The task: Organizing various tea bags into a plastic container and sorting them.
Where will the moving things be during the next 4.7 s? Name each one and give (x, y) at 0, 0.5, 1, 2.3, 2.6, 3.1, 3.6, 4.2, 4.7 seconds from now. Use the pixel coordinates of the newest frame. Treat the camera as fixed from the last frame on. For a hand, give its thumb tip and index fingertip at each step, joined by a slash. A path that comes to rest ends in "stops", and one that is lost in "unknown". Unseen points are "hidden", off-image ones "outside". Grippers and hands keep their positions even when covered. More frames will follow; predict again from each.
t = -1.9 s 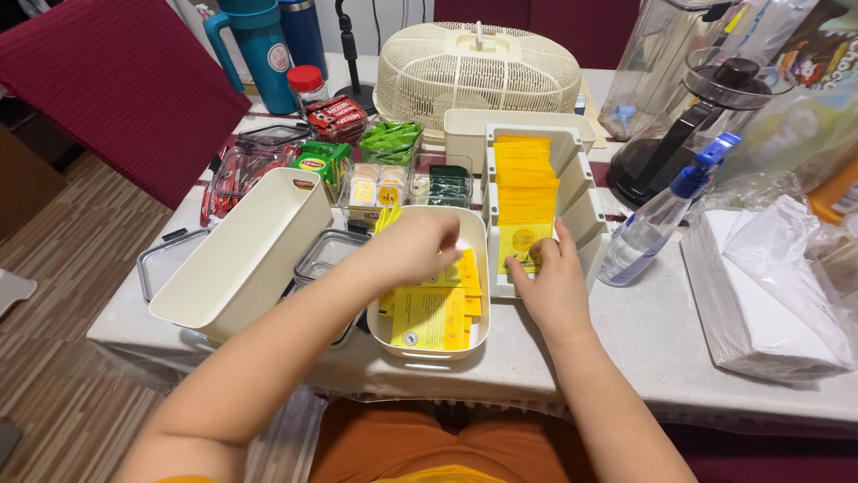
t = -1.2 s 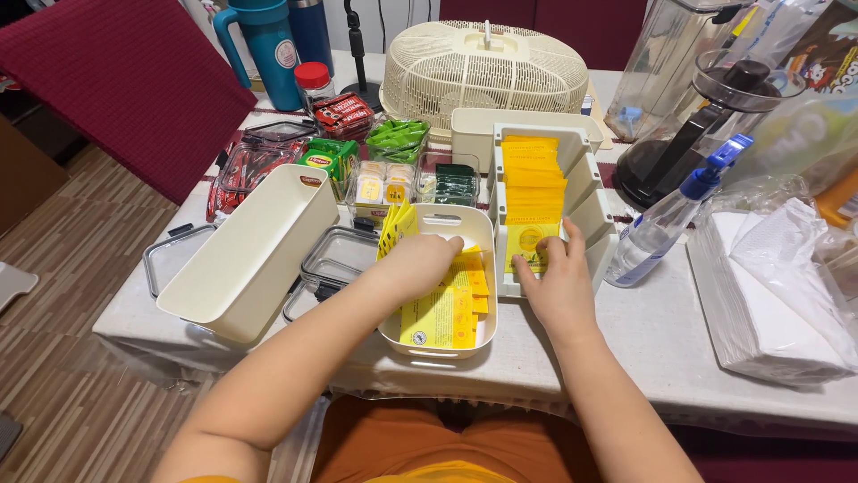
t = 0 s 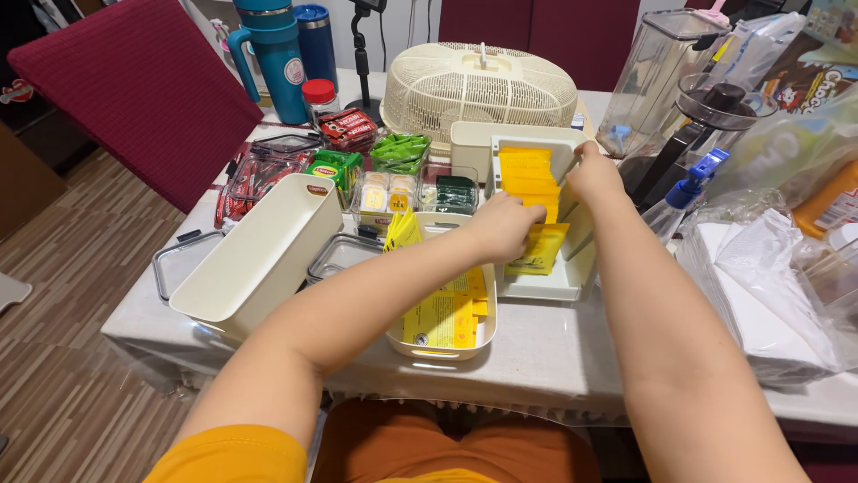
yellow tea bag: (464, 283) (464, 283) (459, 277) (551, 233) (536, 256) (539, 265) hidden hidden hidden
left hand: (522, 240)/(536, 225) (520, 233)/(536, 217) (471, 271)/(459, 256) (537, 215)/(560, 199) (521, 243)/(518, 231) (530, 268)/(565, 271) (541, 259)/(547, 248) (542, 262)/(550, 245) (538, 260)/(546, 240)
right hand: (572, 177)/(580, 151) (568, 177)/(580, 151) (568, 176)/(580, 152) (565, 176)/(581, 152) (566, 176)/(583, 152) (567, 176)/(585, 152) (572, 172)/(571, 144) (547, 134)/(550, 152) (541, 137)/(542, 142)

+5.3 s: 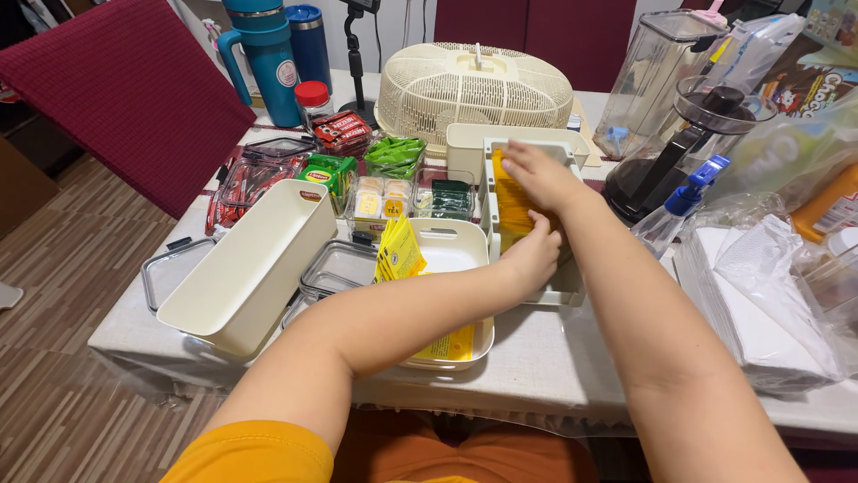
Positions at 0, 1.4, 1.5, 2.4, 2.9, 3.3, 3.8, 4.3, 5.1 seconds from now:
yellow tea bag: (445, 345) (445, 345) (445, 345) (445, 345) (445, 345) (437, 336) (503, 214) (511, 199) (551, 254)
left hand: (534, 273)/(536, 256) (538, 265)/(557, 246) (538, 263)/(556, 246) (528, 230)/(553, 212) (470, 236)/(463, 222) (447, 324)/(455, 299) (480, 199)/(476, 198) (481, 210)/(482, 188) (544, 240)/(558, 230)
right hand: (507, 165)/(505, 152) (552, 143)/(548, 146) (549, 145)/(547, 147) (564, 174)/(560, 158) (524, 254)/(514, 246) (527, 244)/(523, 248) (565, 252)/(566, 250) (530, 293)/(532, 274) (588, 207)/(584, 184)

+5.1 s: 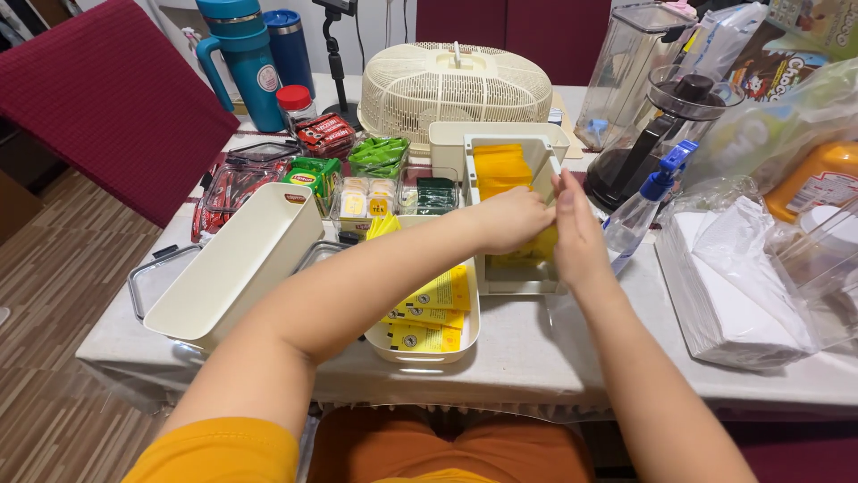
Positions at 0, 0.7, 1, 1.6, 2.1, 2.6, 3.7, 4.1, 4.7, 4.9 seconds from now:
yellow tea bag: (534, 241) (511, 258) (511, 258) (511, 258) (511, 258) hidden hidden hidden hidden hidden
yellow tea bag: (436, 288) (436, 288) (435, 288) (473, 173) (515, 215) (516, 254) (515, 260) hidden hidden hidden
yellow tea bag: hidden hidden hidden (433, 290) (433, 290) (434, 292) (527, 232) (514, 253) (503, 241) (503, 241)
left hand: (529, 230)/(543, 219) (453, 225)/(442, 214) (429, 322)/(449, 261) (477, 181)/(482, 177) (521, 211)/(515, 190) (441, 307)/(449, 269) (510, 234)/(527, 205) (470, 217)/(464, 200) (439, 317)/(459, 281) (448, 284)/(448, 267)
right hand: (567, 193)/(564, 172) (541, 161)/(524, 170) (539, 157)/(524, 166) (546, 145)/(528, 135) (539, 197)/(537, 188) (517, 241)/(515, 230) (546, 196)/(534, 194) (522, 266)/(518, 216) (504, 263)/(489, 170) (501, 262)/(494, 163)

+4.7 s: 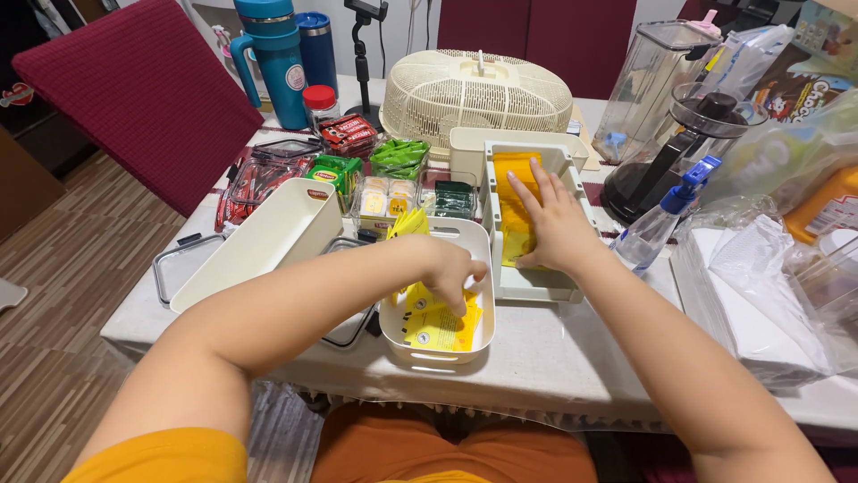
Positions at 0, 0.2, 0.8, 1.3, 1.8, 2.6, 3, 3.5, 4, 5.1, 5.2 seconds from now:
yellow tea bag: (432, 298) (435, 287) (539, 240) (545, 253) (532, 265) (532, 265) (532, 265) hidden hidden hidden hidden
yellow tea bag: hidden hidden hidden (424, 239) (422, 253) (535, 219) (558, 228) (528, 262) (532, 265) hidden hidden
bunch of yellow tea bags: (408, 231) (408, 231) (408, 231) (408, 231) (408, 231) (408, 231) (408, 231) (402, 271) (409, 253) (533, 260) (532, 259)
left hand: (453, 319)/(474, 284) (463, 287)/(463, 270) (537, 244)/(544, 210) (525, 250)/(538, 229) (423, 239)/(421, 211) (523, 280)/(534, 272) (513, 249)/(522, 226) (415, 252)/(414, 208) (417, 229)/(426, 202) (509, 268)/(521, 253) (509, 264)/(516, 247)
right hand: (519, 269)/(510, 176) (517, 268)/(516, 170) (528, 248)/(510, 189) (566, 237)/(537, 182) (532, 258)/(526, 188) (560, 204)/(540, 208) (572, 229)/(575, 206) (530, 271)/(533, 246) (543, 197)/(547, 197) (540, 271)/(530, 245) (539, 275)/(529, 242)

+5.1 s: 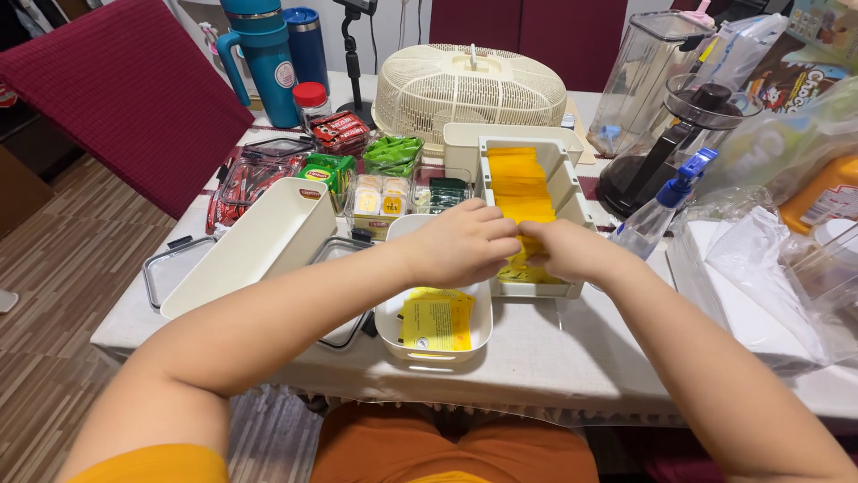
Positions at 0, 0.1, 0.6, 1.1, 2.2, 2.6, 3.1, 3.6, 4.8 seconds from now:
bunch of yellow tea bags: (523, 256) (523, 255) (533, 257) (531, 252) (528, 238) (527, 247) (525, 252) (521, 251) (519, 259)
small stack of yellow tea bags: (437, 319) (437, 319) (437, 319) (437, 319) (437, 319) (437, 319) (437, 319) (437, 319) (487, 192)
left hand: (498, 265)/(510, 250) (499, 261)/(505, 244) (439, 325)/(457, 259) (515, 254)/(527, 216) (504, 265)/(523, 175) (510, 266)/(526, 168) (508, 268)/(529, 175) (527, 263)/(536, 175) (493, 193)/(500, 174)
right hand: (531, 267)/(521, 241) (530, 271)/(519, 239) (510, 284)/(574, 232) (519, 276)/(555, 205) (514, 261)/(531, 209) (534, 244)/(524, 206) (581, 171)/(536, 179) (556, 179)/(516, 185) (558, 188)/(562, 165)

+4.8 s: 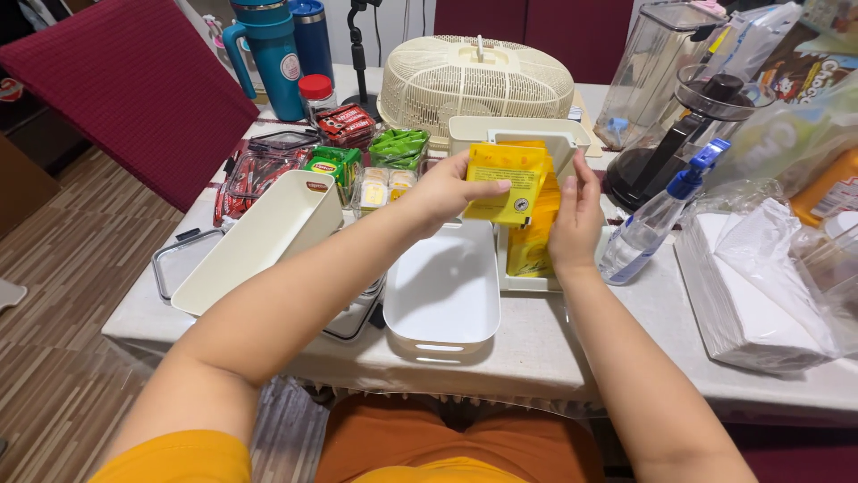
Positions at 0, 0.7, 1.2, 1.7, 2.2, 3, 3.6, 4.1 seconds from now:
white slotted organizer bin: (543, 211) (546, 211) (546, 211) (546, 211) (546, 211) (538, 214) (558, 159) (485, 72)
small stack of yellow tea bags: (505, 184) (571, 202) (550, 247) (560, 248) (553, 250) (536, 258) hidden hidden
left hand: (507, 186)/(514, 167) (532, 182)/(541, 155) (537, 234)/(549, 218) (551, 242)/(567, 222) (539, 252)/(551, 235) (527, 239)/(514, 177) (533, 201)/(474, 136) (452, 77)/(434, 56)
right hand: (572, 182)/(577, 159) (570, 221)/(574, 191) (580, 249)/(619, 214) (559, 271)/(594, 208) (549, 269)/(566, 224) (585, 231)/(594, 225) (615, 190)/(622, 189) (536, 75)/(540, 81)

